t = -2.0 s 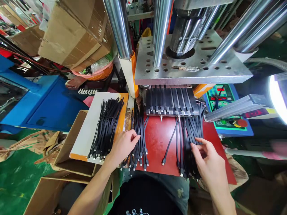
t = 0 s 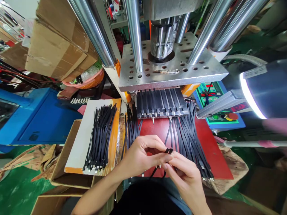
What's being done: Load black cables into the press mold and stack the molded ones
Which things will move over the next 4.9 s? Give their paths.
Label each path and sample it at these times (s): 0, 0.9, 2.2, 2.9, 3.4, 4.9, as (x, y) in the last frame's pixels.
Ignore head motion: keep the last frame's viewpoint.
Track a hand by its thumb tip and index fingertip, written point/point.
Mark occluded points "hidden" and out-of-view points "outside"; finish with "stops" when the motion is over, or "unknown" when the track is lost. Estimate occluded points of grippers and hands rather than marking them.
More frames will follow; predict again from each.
pair of flat black cables: (162, 161) (166, 100) (165, 102) (168, 100) stops
pair of flat black cables: hidden hidden hidden (187, 140) (168, 163) (169, 142)
left hand: (183, 161)/(170, 162) (162, 119)/(166, 114) (164, 93)/(161, 91) (135, 136)/(133, 142) (173, 169)/(164, 178) (179, 115)/(173, 126)
right hand: (162, 160)/(159, 169) (160, 97)/(169, 104) (167, 83)/(161, 82) (186, 144)/(186, 148) (162, 181)/(168, 197) (165, 168)/(172, 182)

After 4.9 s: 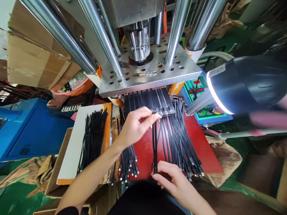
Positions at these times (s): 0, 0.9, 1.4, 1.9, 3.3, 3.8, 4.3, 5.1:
pair of flat black cables: (155, 143) (162, 99) (166, 102) (165, 101) hidden hidden hidden hidden
left hand: (161, 116)/(157, 128) (163, 120)/(163, 111) (171, 124)/(167, 107) (160, 94)/(158, 89) (126, 178)/(135, 168) unknown
right hand: (153, 170)/(162, 184) (158, 95)/(161, 97) (174, 103)/(164, 101) (162, 86)/(157, 84) (185, 169)/(190, 176) (185, 170)/(191, 176) (227, 154)/(226, 152) (199, 139)/(196, 139)

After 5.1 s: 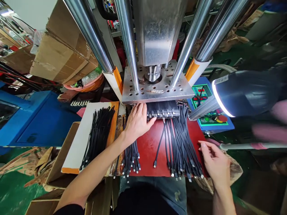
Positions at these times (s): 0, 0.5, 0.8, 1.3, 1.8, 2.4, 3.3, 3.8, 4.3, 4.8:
left hand: (154, 117)/(145, 104) (150, 121)/(145, 108) (157, 152)/(157, 149) (164, 155)/(159, 152) (168, 157)/(159, 150) (169, 164)/(160, 153) (165, 162)/(161, 153) (161, 152)/(159, 151) (158, 152)/(158, 154) (162, 154)/(160, 161)

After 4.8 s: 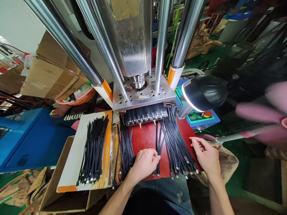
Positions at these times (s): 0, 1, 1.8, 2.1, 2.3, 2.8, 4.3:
bunch of molded black cables: (145, 113) (145, 113) (145, 113) (142, 110) (144, 110) (157, 118) (145, 190)
left hand: (158, 156)/(157, 163) (160, 158)/(158, 160) (153, 169)/(157, 170) (141, 189)/(146, 186) (145, 192)/(150, 188) (113, 191)/(118, 163) unknown
right hand: (192, 140)/(189, 140) (192, 140)/(189, 140) (149, 112)/(146, 108) (142, 95)/(139, 93) (139, 91)/(138, 90) (166, 132)/(167, 132) (136, 184)/(133, 183)

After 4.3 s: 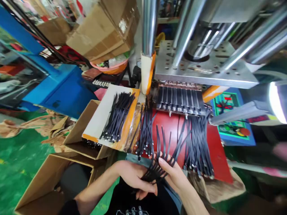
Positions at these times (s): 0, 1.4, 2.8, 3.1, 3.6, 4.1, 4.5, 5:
pair of flat black cables: hidden (152, 153) (173, 156) (177, 152) (178, 144) (175, 142) (169, 116) (164, 93)
right hand: (158, 158)/(150, 156) (152, 177)/(156, 187) (165, 196)/(163, 189) (181, 143)/(172, 152) (171, 149)/(169, 158) (166, 145)/(165, 155) (163, 133)/(164, 142) (161, 94)/(168, 100)

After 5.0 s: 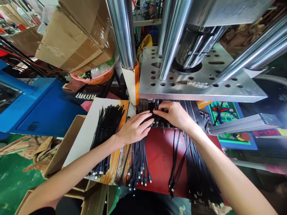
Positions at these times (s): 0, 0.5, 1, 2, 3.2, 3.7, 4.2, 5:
pair of flat black cables: hidden hidden hidden hidden (171, 181) (178, 192) (168, 190) (164, 165)
left hand: (148, 128)/(155, 122) (148, 127)/(156, 123) (155, 133)/(160, 122) (156, 101)/(155, 99) (173, 191)/(173, 196) outside (174, 165)/(178, 173) (170, 133)/(173, 136)
right hand: (152, 111)/(161, 117) (154, 110)/(157, 117) (153, 112)/(159, 114) (162, 96)/(158, 95) (173, 195)/(177, 209) (180, 186)/(169, 188) (173, 188)/(162, 180) (155, 197)/(158, 210)

